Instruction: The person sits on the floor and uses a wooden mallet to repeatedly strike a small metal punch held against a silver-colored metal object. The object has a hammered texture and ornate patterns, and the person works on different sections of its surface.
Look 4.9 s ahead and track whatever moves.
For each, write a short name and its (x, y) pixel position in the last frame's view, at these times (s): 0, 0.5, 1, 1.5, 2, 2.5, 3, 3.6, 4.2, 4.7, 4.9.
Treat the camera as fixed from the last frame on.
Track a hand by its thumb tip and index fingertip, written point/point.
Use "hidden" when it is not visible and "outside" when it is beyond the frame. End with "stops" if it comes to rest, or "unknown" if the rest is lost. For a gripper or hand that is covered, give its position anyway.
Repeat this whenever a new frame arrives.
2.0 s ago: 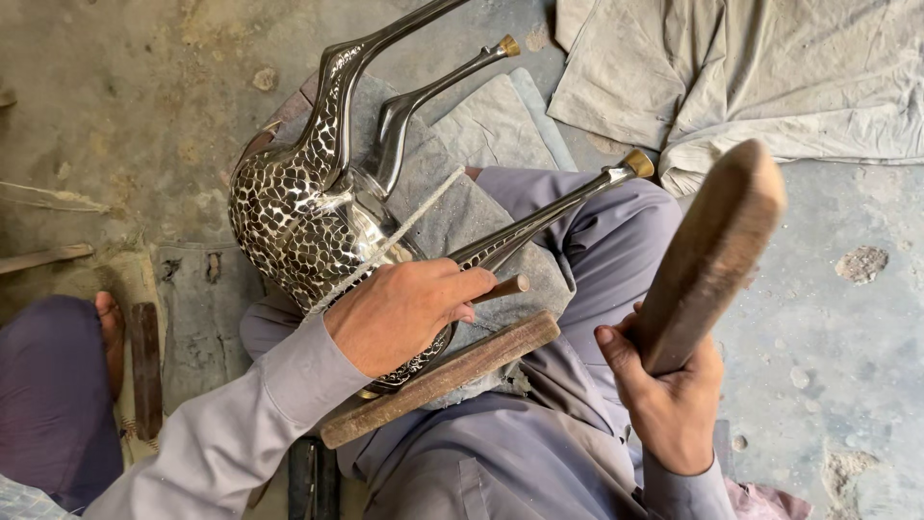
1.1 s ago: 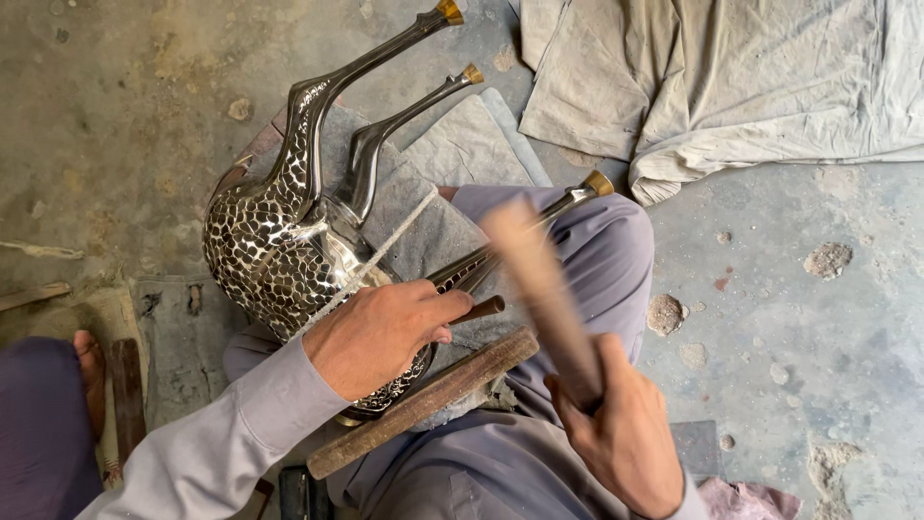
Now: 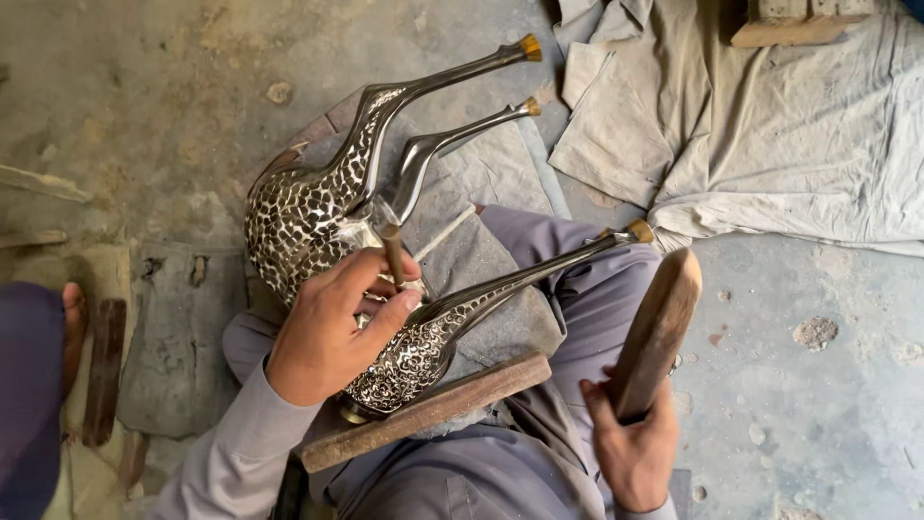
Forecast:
wooden mallet stick: (645, 354) (675, 318) (638, 288) (642, 279) (654, 286) (631, 298) (696, 262) (443, 360) (432, 378) (508, 355) (450, 370)
small metal punch: (396, 263) (462, 295) (455, 299) (454, 294) (456, 290) (456, 294) (376, 291) hidden hidden hidden hidden
left hand: (419, 297)/(419, 272) (476, 321)/(470, 284) (473, 319)/(460, 295) (468, 314)/(463, 285) (469, 313)/(466, 278) (468, 310)/(464, 284) (411, 297)/(401, 295) (445, 352)/(436, 335) (446, 345)/(440, 339) (447, 345)/(440, 333) (440, 335)/(435, 329)
right hand: (589, 387)/(620, 375) (660, 355)/(696, 297) (655, 301)/(609, 230) (652, 308)/(625, 234) (675, 321)/(654, 243) (661, 318)/(631, 244) (706, 300)/(715, 239) (480, 336)/(418, 286) (473, 360)/(437, 306) (471, 345)/(447, 305) (438, 354)/(421, 309)

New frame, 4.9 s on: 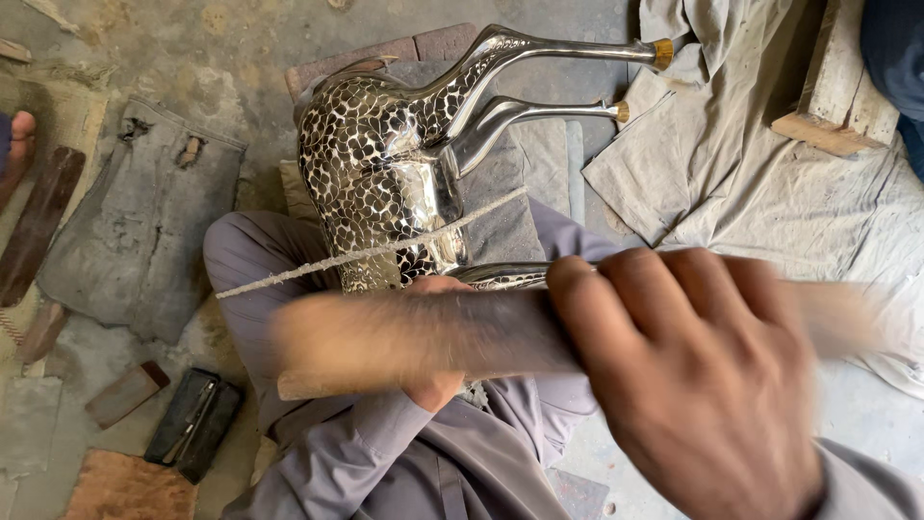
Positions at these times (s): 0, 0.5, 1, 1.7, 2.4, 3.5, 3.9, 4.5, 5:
wooden mallet stick: (570, 331) (645, 339) (568, 366) (668, 336) (670, 248) (685, 209) (685, 203) (668, 245) (670, 250)
small metal punch: hidden hidden (421, 319) (390, 238) hidden (471, 256) (474, 255) (480, 261) (480, 277)
left hand: (469, 299)/(462, 292) (487, 321)/(487, 312) (455, 285)/(451, 282) (456, 282)/(413, 234) (491, 277)/(477, 249) (493, 272)/(480, 244) (493, 271)/(481, 243) (494, 276)/(488, 241) (495, 289)/(481, 265)
right hand: (553, 312)/(564, 263) (572, 302)/(579, 268) (583, 333)/(577, 297) (709, 355)/(700, 281) (691, 268)/(677, 209) (661, 229)/(684, 180) (670, 236)/(675, 193) (685, 271)/(691, 215) (680, 267)/(702, 207)

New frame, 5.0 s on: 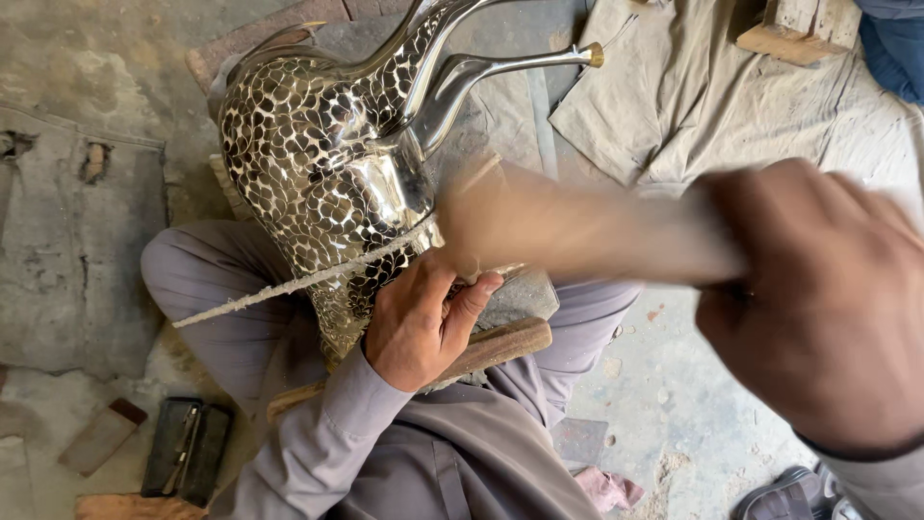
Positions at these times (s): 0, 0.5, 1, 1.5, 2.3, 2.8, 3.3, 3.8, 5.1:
wooden mallet stick: (686, 234) (751, 180) (775, 246) (808, 204) (660, 198) (675, 179) (681, 225) (694, 217) (656, 232)
small metal punch: (471, 274) (460, 253) (429, 215) (503, 214) (514, 213) (516, 211) (516, 224) (528, 236) (538, 239)
left hand: (489, 285)/(470, 261) (489, 268)/(467, 233) (472, 236)/(446, 213) (520, 248)/(506, 205) (520, 247)/(511, 203) (519, 249)/(516, 200) (520, 256)/(514, 209) (534, 265)/(539, 219) (522, 263)/(541, 224)
right hand: (697, 251)/(722, 184) (704, 259)/(735, 168) (692, 311)/(715, 307) (695, 281)/(729, 246) (690, 222)/(701, 156) (692, 230)/(704, 174) (711, 254)/(713, 200) (704, 268)/(727, 214) (683, 264)/(697, 216)

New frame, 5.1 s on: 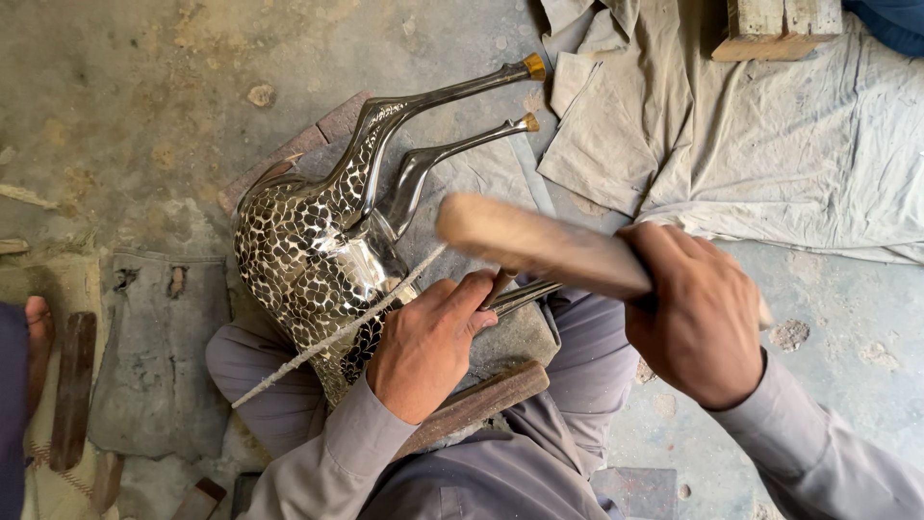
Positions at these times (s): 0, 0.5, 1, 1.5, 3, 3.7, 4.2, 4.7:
wooden mallet stick: (599, 266) (607, 287) (664, 259) (635, 232) (657, 311) (668, 276) (683, 272) (679, 296)
small metal punch: (495, 290) (495, 298) (466, 284) (476, 278) (511, 296) (508, 285) (514, 284) (520, 288)
left hand: (486, 314)/(494, 277) (491, 320)/(494, 281) (482, 306)/(465, 295) (489, 302)/(474, 276) (496, 312)/(505, 283) (509, 312)/(506, 278) (507, 313)/(514, 272) (504, 313)/(517, 277)
right hand: (633, 292)/(632, 245) (644, 314)/(639, 264) (662, 309)/(677, 238) (687, 259)/(663, 194) (684, 322)/(670, 267) (688, 297)/(687, 230) (692, 305)/(673, 235) (699, 334)/(676, 256)

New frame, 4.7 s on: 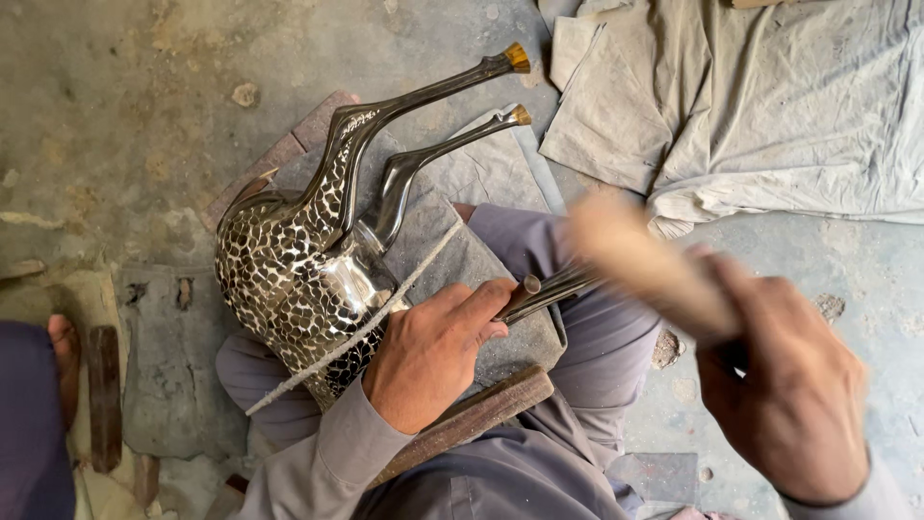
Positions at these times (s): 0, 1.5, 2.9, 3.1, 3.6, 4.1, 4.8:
wooden mallet stick: (693, 300) (703, 313) (693, 342) (721, 320) (716, 323) (704, 310) (720, 308)
small metal punch: (517, 299) (505, 295) (534, 307) (532, 293) stops
left hand: (501, 326)/(512, 288) (513, 322)/(505, 278) (510, 330)/(528, 299) (528, 328)/(534, 285) stops
right hand: (718, 340)/(688, 258) (736, 338)/(733, 259) (703, 356)/(701, 294) (739, 360)/(749, 294) (725, 337)/(757, 278) (712, 329)/(728, 272) (711, 349)/(722, 286)

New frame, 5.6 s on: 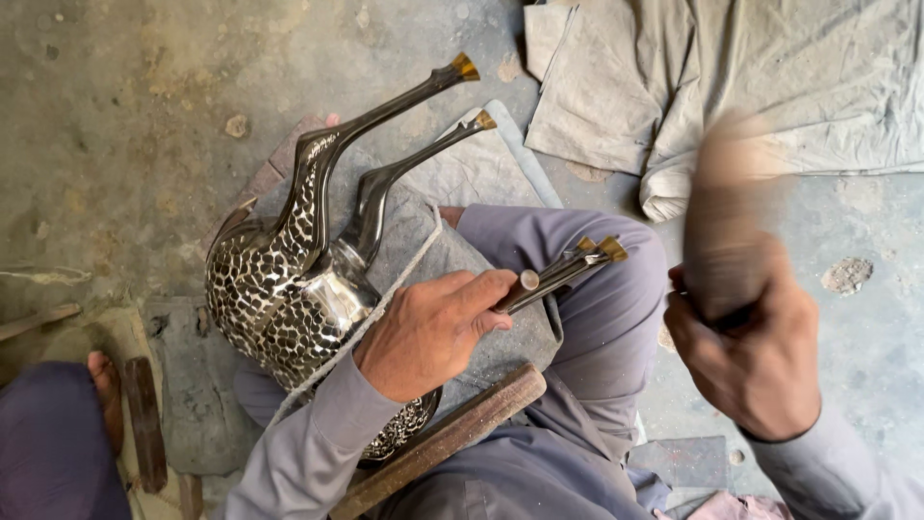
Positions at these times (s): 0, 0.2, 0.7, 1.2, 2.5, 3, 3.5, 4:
wooden mallet stick: (725, 246) (732, 218) (686, 274) (712, 276) (701, 292) (692, 294) (715, 275) (696, 295)
small metal punch: (515, 292) (516, 289) (521, 283) (517, 286) (546, 287) (544, 294) (553, 277) (563, 283)
left hand: (505, 320)/(515, 279) (508, 318)/(514, 276) (509, 318)/(517, 273) (510, 319)/(514, 277) (523, 312)/(545, 273) (526, 319)/(543, 280) (534, 303)/(552, 264) (539, 315)/(554, 269)
right hand: (688, 301)/(696, 241) (690, 296)/(692, 235) (692, 296)/(703, 238) (710, 319)/(704, 251) (703, 310)/(717, 261) (693, 321)/(701, 276) (708, 300)/(726, 258) (713, 330)/(725, 287)

